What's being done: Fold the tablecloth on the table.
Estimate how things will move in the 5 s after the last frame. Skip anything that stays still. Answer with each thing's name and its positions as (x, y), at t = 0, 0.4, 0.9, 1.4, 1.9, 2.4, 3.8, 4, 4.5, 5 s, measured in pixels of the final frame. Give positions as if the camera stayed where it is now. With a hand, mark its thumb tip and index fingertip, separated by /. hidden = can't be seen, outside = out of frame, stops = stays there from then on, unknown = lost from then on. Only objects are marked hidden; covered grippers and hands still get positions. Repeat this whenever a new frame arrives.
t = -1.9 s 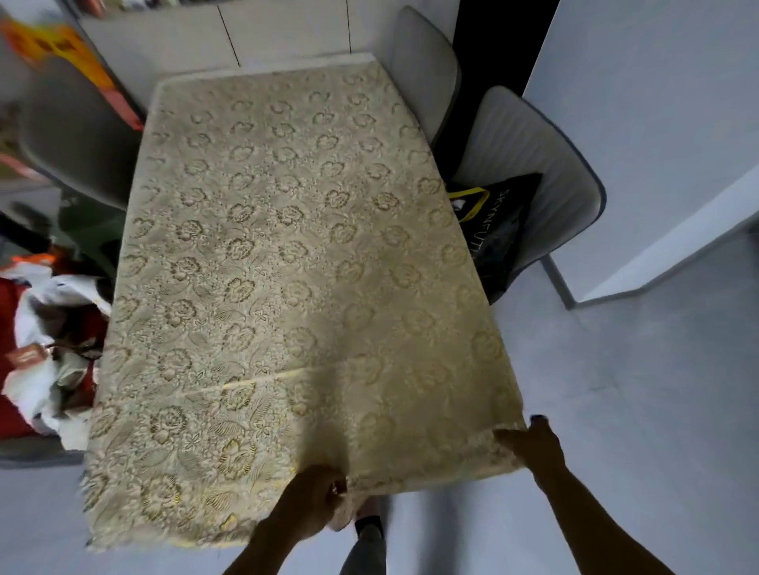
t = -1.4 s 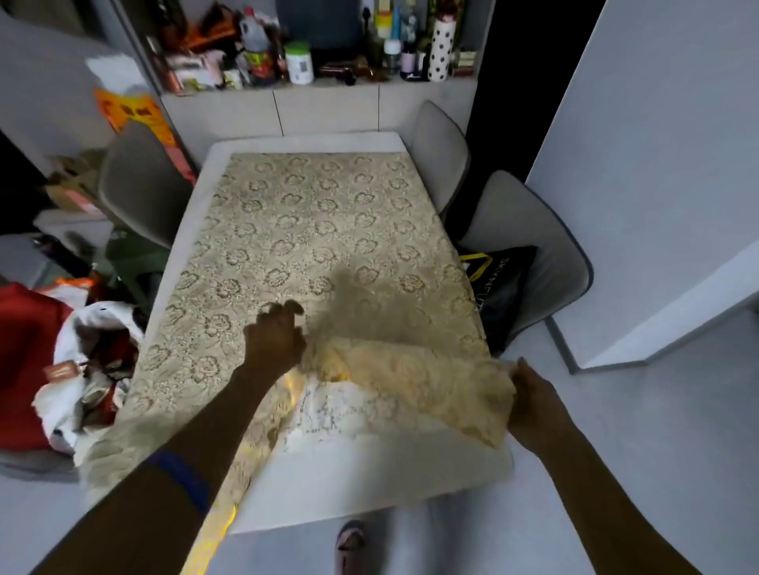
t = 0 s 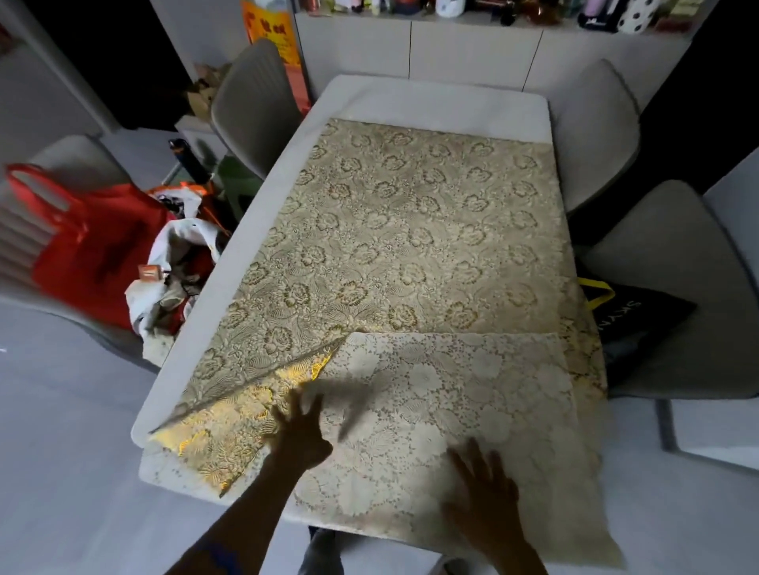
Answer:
gold and cream lace tablecloth: (409, 326) (367, 313) (365, 314) (379, 296) (392, 287) (358, 298) (379, 291) (377, 285) (359, 279) (372, 311)
left hand: (331, 445)/(317, 396) (273, 399)/(269, 362) (258, 358)/(265, 354) (268, 298)/(281, 292) (274, 390)/(297, 349) (234, 420)/(256, 380) (369, 284)/(376, 250) (366, 282)/(370, 265) (316, 243)/(313, 216) (295, 435)/(298, 383)
right hand: (439, 499)/(450, 441) (410, 476)/(425, 423) (426, 379)/(429, 357) (464, 336)/(466, 338) (376, 434)/(387, 393) (352, 447)/(358, 402) (475, 297)/(481, 278) (478, 300)/(481, 298) (401, 254)/(410, 219) (355, 454)/(371, 398)

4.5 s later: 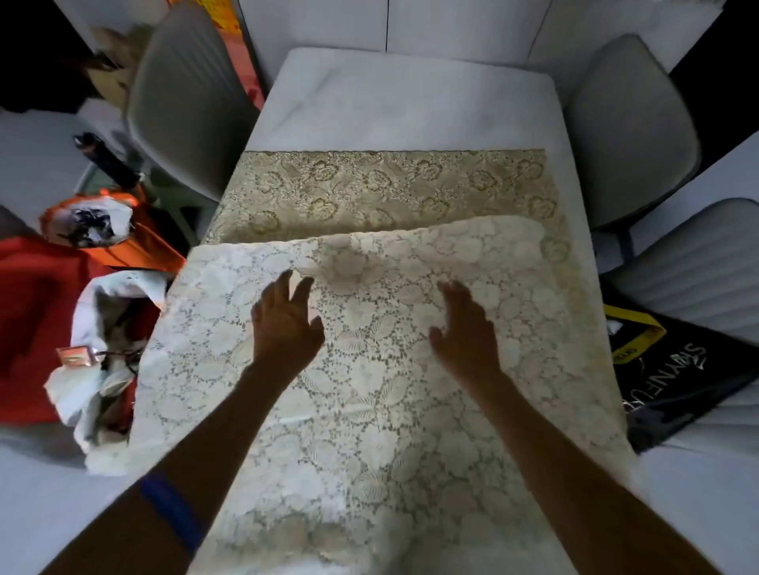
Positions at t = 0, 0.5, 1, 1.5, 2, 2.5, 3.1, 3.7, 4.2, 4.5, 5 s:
gold and cream lace tablecloth: (379, 362) (395, 391) (460, 481) (447, 399) (423, 360) (431, 337) (436, 400) (443, 552) (412, 410) (403, 364) (387, 340)
left hand: (316, 320)/(307, 281) outside/(316, 511) outside (261, 391)/(258, 357) (270, 352)/(272, 340) (300, 332)/(275, 285) (247, 466)/(239, 467) outside (232, 411)/(234, 392) (263, 328)/(259, 299) (257, 270)/(241, 276)
right hand: (434, 327)/(442, 279) outside/(415, 519) outside (370, 391)/(365, 359) (411, 344)/(418, 337) (406, 324)/(412, 286) outside/(344, 522) outside (319, 427)/(321, 400) (359, 319)/(354, 287) (337, 296)/(342, 286)

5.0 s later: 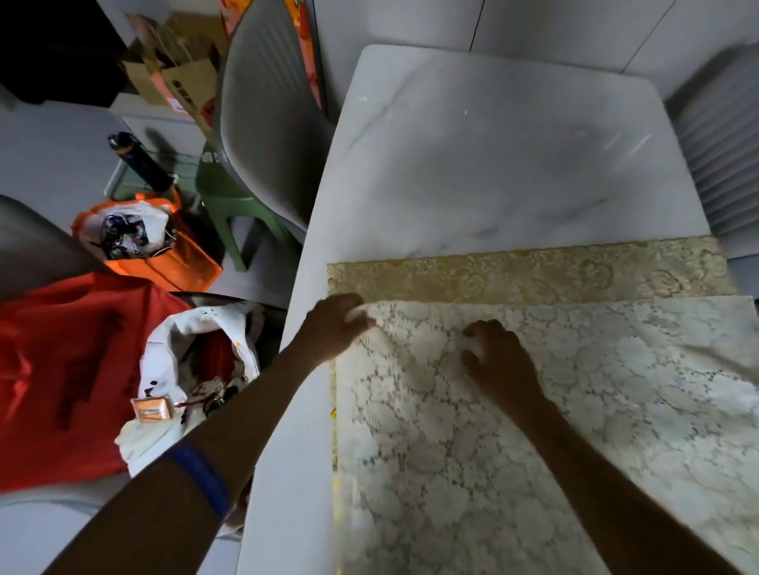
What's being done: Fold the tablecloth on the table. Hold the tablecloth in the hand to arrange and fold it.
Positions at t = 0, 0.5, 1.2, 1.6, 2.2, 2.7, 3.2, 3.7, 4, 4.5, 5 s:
gold and cream lace tablecloth: (540, 409) (556, 436) outside outside hidden hidden hidden hidden hidden hidden hidden
left hand: (378, 320)/(359, 326) (371, 341)/(360, 337) outside unknown
right hand: (467, 349)/(467, 335) (361, 553)/(370, 501) outside unknown

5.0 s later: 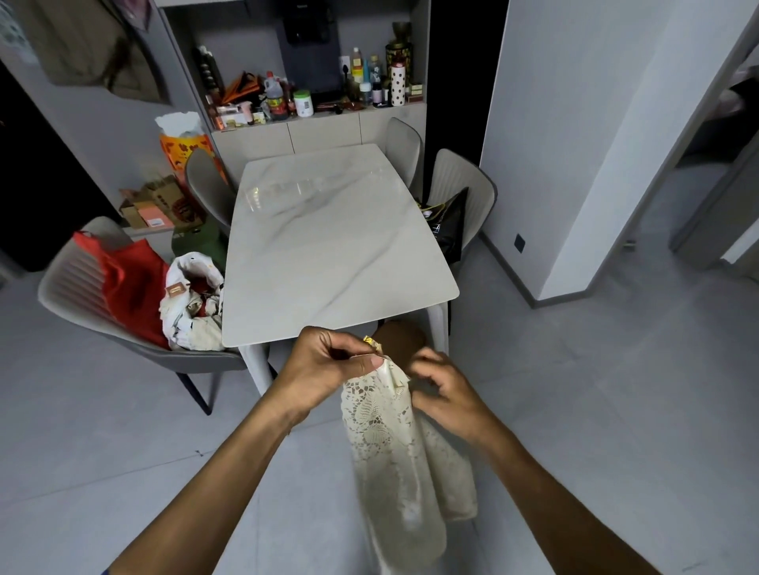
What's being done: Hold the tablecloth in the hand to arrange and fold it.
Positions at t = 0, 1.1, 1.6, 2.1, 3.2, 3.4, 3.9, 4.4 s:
gold and cream lace tablecloth: (403, 462) (304, 397) (308, 382) (323, 404) (269, 378) (296, 380) (360, 362) (369, 359)
left hand: (381, 364)/(380, 354) (269, 287)/(269, 278) (232, 258)/(232, 248) (213, 278)/(210, 270) (126, 209)/(115, 203) (149, 230)/(141, 228) (160, 325)/(159, 318) (166, 366)/(186, 357)
right hand: (404, 395)/(398, 390) (353, 480)/(348, 439) (383, 482)/(378, 459) (471, 549)/(462, 514) (384, 391)/(392, 394) (423, 373)/(423, 379) (442, 331)/(447, 320) (465, 291)/(490, 310)

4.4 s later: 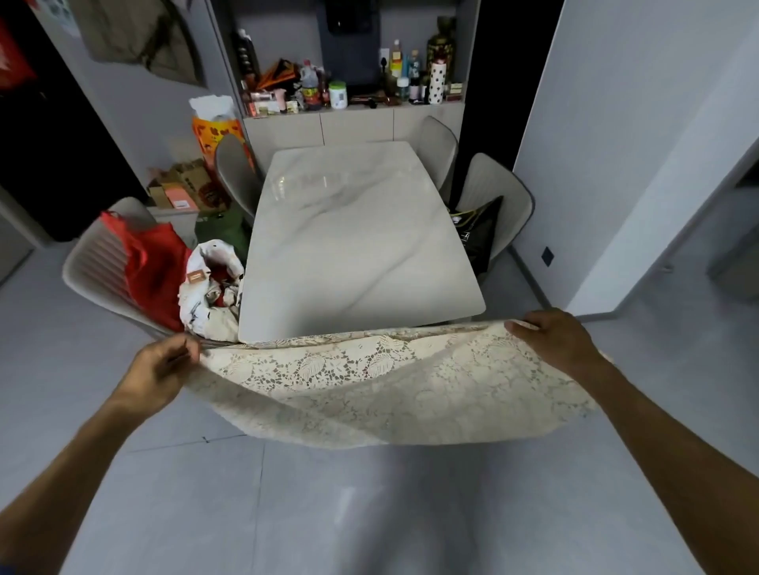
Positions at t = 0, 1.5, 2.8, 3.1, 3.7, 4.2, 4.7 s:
gold and cream lace tablecloth: (397, 385) (390, 466) (425, 384) (457, 391) (401, 454) (374, 386) (389, 500)
left hand: (183, 371)/(205, 366) (408, 424)/(411, 416) (394, 444)/(371, 390) (446, 453)/(435, 405) (401, 338)/(407, 333) (328, 330)/(320, 320) (385, 557)/(373, 437)
right hand: (507, 320)/(534, 345) (403, 393)/(414, 398) (432, 301)/(413, 300) (444, 287)/(422, 284) (469, 477)/(446, 473) (419, 407)/(407, 404) (428, 350)/(424, 347)

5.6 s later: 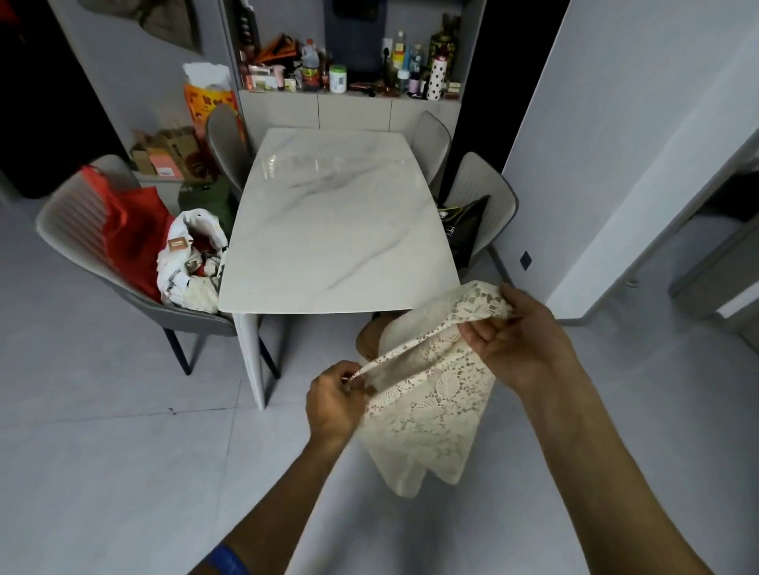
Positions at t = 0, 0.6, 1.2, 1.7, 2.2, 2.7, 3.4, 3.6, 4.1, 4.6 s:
gold and cream lace tablecloth: (433, 385) (360, 436) (365, 400) (407, 404) (419, 411) (357, 445) (397, 395) (421, 394) (414, 417) (294, 417)
left hand: (362, 377)/(366, 374) (412, 370)/(404, 366) (366, 392)/(366, 364) (394, 372)/(388, 359) (407, 384)/(401, 390) (390, 385)/(385, 387) (296, 424)/(279, 440) (296, 429)/(292, 436) (355, 365)/(357, 371) (341, 320)/(342, 326)
right hand: (488, 287)/(475, 289) (396, 381)/(403, 334) (393, 337)/(377, 333) (452, 339)/(428, 329) (458, 338)/(444, 331) (388, 394)/(376, 371) (450, 311)/(449, 305) (470, 313)/(470, 319) (463, 402)/(471, 365) (360, 413)/(371, 391)

